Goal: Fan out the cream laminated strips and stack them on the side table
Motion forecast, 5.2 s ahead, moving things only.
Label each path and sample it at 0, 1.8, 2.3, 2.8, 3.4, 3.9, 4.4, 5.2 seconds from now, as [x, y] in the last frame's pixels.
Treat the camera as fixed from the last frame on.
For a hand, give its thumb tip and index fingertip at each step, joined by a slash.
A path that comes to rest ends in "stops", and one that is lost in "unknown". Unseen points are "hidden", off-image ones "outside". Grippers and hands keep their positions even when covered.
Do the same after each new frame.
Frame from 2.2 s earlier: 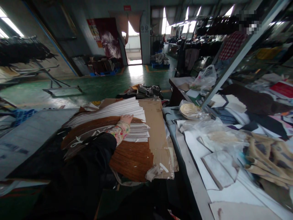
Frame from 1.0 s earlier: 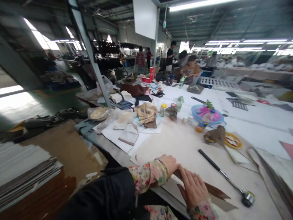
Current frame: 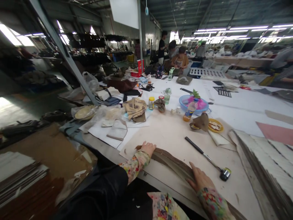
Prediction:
bundle of cream and brown laminated strips: [176, 166] [159, 165] [171, 168] [173, 169] [173, 170] [170, 167] [170, 167] [166, 167]
left hand: [152, 150]/[156, 147] [143, 146]/[143, 145] [147, 150]/[144, 146] [142, 159]/[141, 165] [137, 157]/[138, 150] [138, 155]/[137, 150] [136, 154]/[134, 150] [133, 150]/[131, 147]

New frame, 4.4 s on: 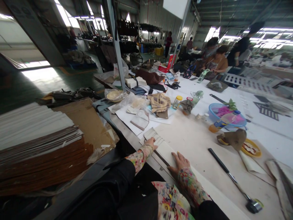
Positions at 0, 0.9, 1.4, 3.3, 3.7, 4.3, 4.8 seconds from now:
bundle of cream and brown laminated strips: [191, 172] [187, 170] [188, 170] [186, 167] stops
left hand: [157, 147]/[155, 142] [154, 142]/[152, 139] [154, 138]/[153, 138] unknown

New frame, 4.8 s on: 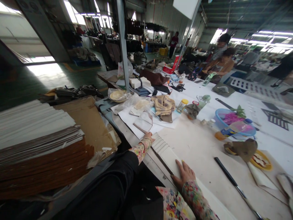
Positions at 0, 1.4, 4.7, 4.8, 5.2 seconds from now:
left hand: [154, 140]/[152, 136] [156, 139]/[154, 139] outside outside unknown

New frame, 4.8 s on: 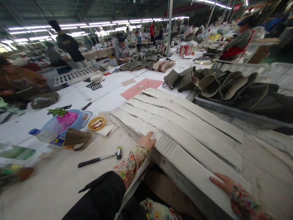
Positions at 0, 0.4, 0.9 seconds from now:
left hand: [154, 139]/[152, 132] [169, 157]/[174, 149] unknown

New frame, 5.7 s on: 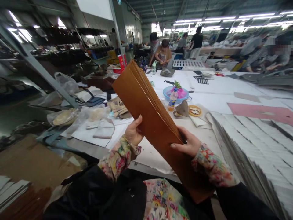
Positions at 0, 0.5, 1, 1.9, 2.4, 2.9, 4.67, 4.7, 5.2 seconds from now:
bundle of curved brown and cream laminated strips: [158, 128] [171, 137] [179, 137] [157, 146] [157, 146] [157, 146] [156, 159] [156, 159] [165, 148]
thin white tie strip: [142, 156] [174, 170] [193, 177] hidden hidden hidden hidden hidden hidden
left hand: [142, 114]/[145, 109] [179, 164]/[184, 159] [127, 179]/[131, 171] [156, 150]/[161, 137] [157, 150]/[160, 139] [156, 151]/[160, 140] [153, 159]/[160, 156] [153, 159]/[159, 156] [153, 166]/[160, 161]
right hand: [172, 144]/[172, 126] [170, 134]/[170, 124] [170, 132]/[171, 119] [190, 172]/[188, 173] unknown

